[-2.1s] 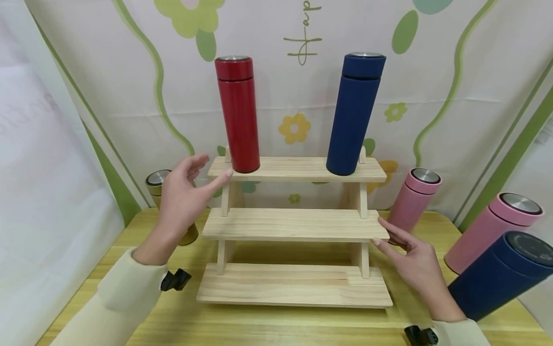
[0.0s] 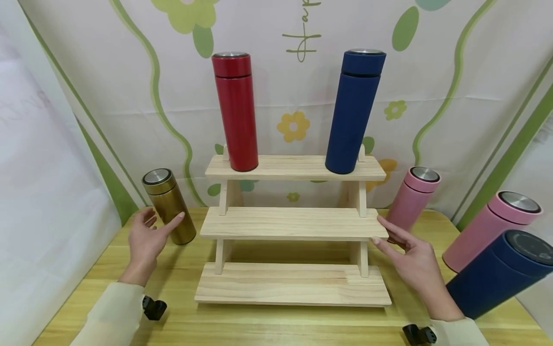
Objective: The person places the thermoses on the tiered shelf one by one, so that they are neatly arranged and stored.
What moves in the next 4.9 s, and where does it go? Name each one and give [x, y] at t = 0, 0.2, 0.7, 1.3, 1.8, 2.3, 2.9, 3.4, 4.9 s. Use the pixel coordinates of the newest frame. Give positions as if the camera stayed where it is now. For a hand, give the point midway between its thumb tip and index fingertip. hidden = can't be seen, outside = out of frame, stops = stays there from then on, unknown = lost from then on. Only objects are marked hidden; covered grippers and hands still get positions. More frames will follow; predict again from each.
gold thermos: [170, 206] [170, 206] [171, 206] [171, 205] [171, 206] [168, 203] [168, 200] [163, 197] [153, 184]
left hand: [162, 212] [167, 212] [173, 213] [174, 214] [174, 214] [172, 212] [175, 210] [172, 209] [168, 202]

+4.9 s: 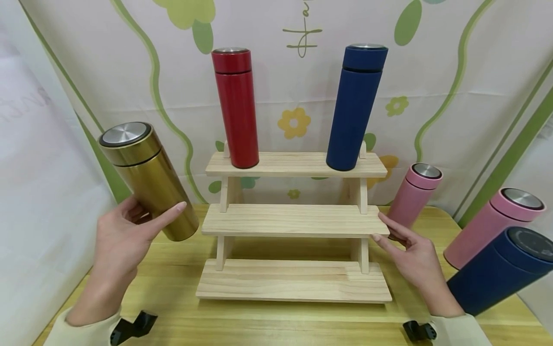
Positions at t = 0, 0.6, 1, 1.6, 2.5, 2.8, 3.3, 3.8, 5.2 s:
gold thermos: [153, 182] [171, 177] [195, 176] [219, 171] [231, 171] stops
left hand: [169, 199] [187, 193] [207, 192] [229, 185] [239, 185] [239, 185] [238, 185] [231, 185] [204, 281]

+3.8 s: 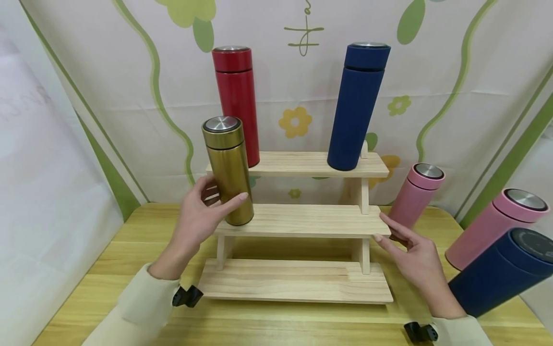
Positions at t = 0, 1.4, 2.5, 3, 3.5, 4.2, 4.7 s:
left hand: [232, 185] [204, 281] [204, 281] [195, 252] [201, 223] [210, 223] [210, 223]
right hand: [381, 225] [381, 225] [412, 218] unknown

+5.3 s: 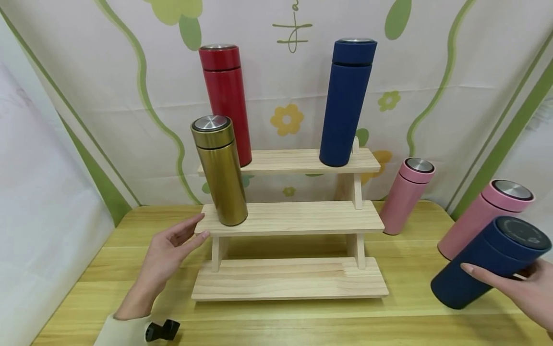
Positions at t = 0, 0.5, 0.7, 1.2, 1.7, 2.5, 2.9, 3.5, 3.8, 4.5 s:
navy blue thermos with black top: [488, 263] [485, 259] [483, 255] [472, 241] [464, 222] [443, 186] [424, 176] [399, 171] [384, 170] [362, 169]
right hand: [500, 258] [495, 250] [493, 245] [482, 233] [468, 215] [442, 186] [421, 175] [394, 170] [380, 168] [358, 166]

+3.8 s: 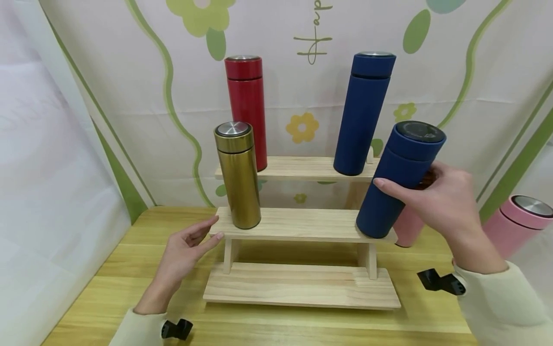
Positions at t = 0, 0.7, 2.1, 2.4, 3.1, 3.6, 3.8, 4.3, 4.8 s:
navy blue thermos with black top: [399, 180] [376, 177] stops
right hand: [396, 177] [373, 175] [370, 174] [379, 184] [398, 207] [416, 211] [433, 209] [435, 203] [424, 197]

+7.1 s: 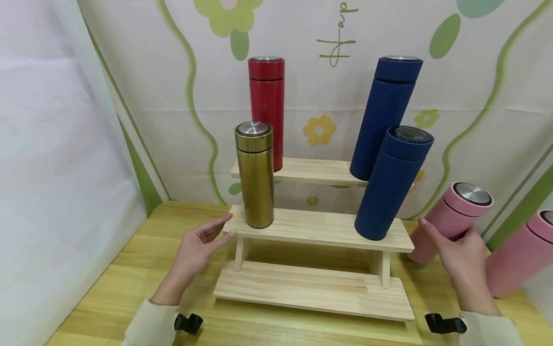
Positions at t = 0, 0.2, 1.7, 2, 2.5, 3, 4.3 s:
pink thermos: [448, 223] [448, 224] [454, 230] [455, 230] [453, 237] [440, 243] [380, 249]
right hand: [439, 222] [438, 224] [440, 233] [440, 235] [440, 243] [430, 248] [370, 248]

